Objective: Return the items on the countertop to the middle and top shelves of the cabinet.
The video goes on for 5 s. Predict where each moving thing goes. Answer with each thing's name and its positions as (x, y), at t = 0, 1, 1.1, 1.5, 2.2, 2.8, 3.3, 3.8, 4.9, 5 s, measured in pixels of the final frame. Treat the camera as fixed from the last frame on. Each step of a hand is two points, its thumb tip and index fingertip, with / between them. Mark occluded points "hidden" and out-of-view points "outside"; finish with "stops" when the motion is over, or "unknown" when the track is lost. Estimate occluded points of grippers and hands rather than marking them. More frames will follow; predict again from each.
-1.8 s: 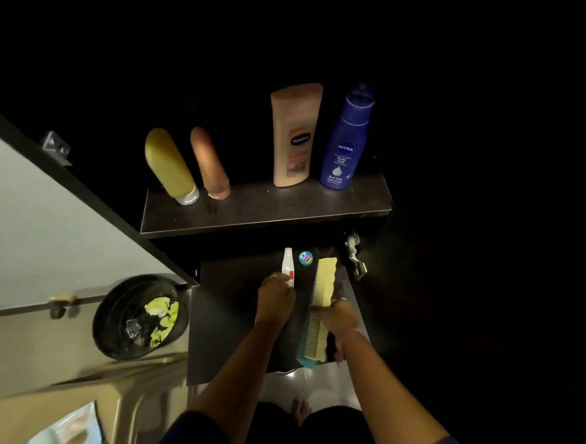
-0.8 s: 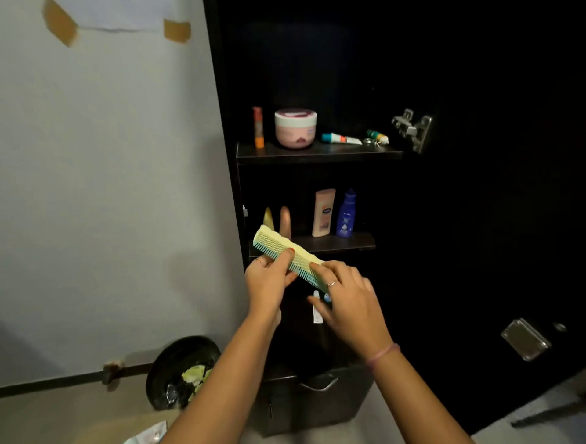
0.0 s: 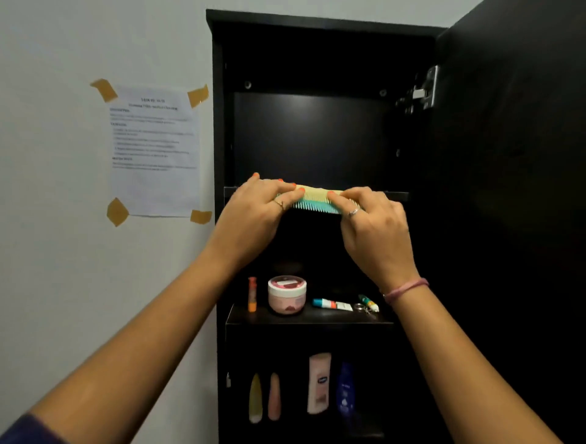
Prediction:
pair of yellow and teal combs: (317, 199) (290, 186) (290, 186) (308, 187) stops
small white tube with red label: outside outside outside outside outside outside outside outside (340, 170) (341, 166)
small round teal balm tin: outside outside outside outside outside outside outside outside (371, 172) (370, 169)
left hand: (285, 209)/(294, 190) (270, 175)/(266, 188) (267, 171)/(269, 171) (271, 250)/(270, 215) outside outside outside outside (340, 174)/(332, 171) (343, 167)/(324, 181)
right hand: (346, 213)/(334, 194) (310, 178)/(302, 174) (314, 177)/(306, 167) (323, 250)/(320, 230) outside outside outside outside (371, 170)/(374, 168) (368, 169)/(372, 166)

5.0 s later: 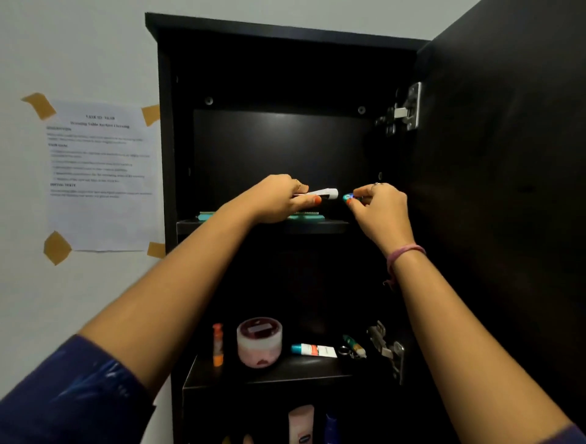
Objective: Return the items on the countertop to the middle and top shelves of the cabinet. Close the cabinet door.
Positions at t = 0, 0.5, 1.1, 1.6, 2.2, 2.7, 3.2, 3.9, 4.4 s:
small white tube with red label: (317, 195) (321, 208) (319, 214) (319, 214) hidden hidden hidden hidden hidden
small round teal balm tin: (350, 197) (350, 214) (353, 217) (353, 217) hidden hidden hidden hidden hidden
black mirrored cabinet door: (504, 215) (504, 215) (504, 215) (504, 215) (504, 215) outside outside outside (272, 440)
left hand: (319, 197)/(298, 211) (315, 206)/(321, 200) (304, 199)/(300, 190) (250, 270)/(255, 256) outside outside unknown
right hand: (348, 196)/(353, 192) (352, 210)/(358, 211) (359, 202)/(357, 190) (366, 261)/(355, 244) outside unknown

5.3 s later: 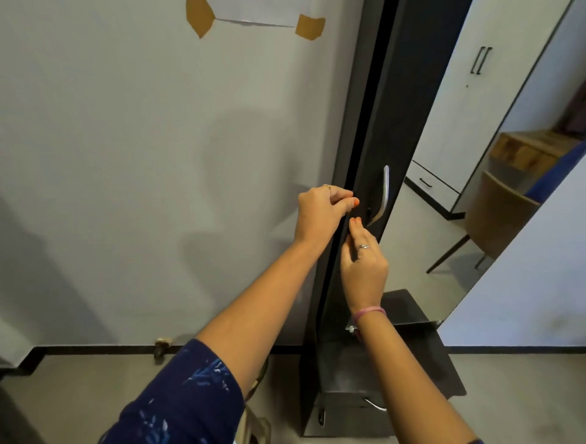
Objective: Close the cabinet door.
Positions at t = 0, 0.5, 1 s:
left hand: (355, 197)/(350, 191) (349, 183)/(341, 186) (335, 191)/(330, 196)
right hand: (346, 242)/(353, 219) (336, 235)/(341, 210) (329, 227)/(334, 212)

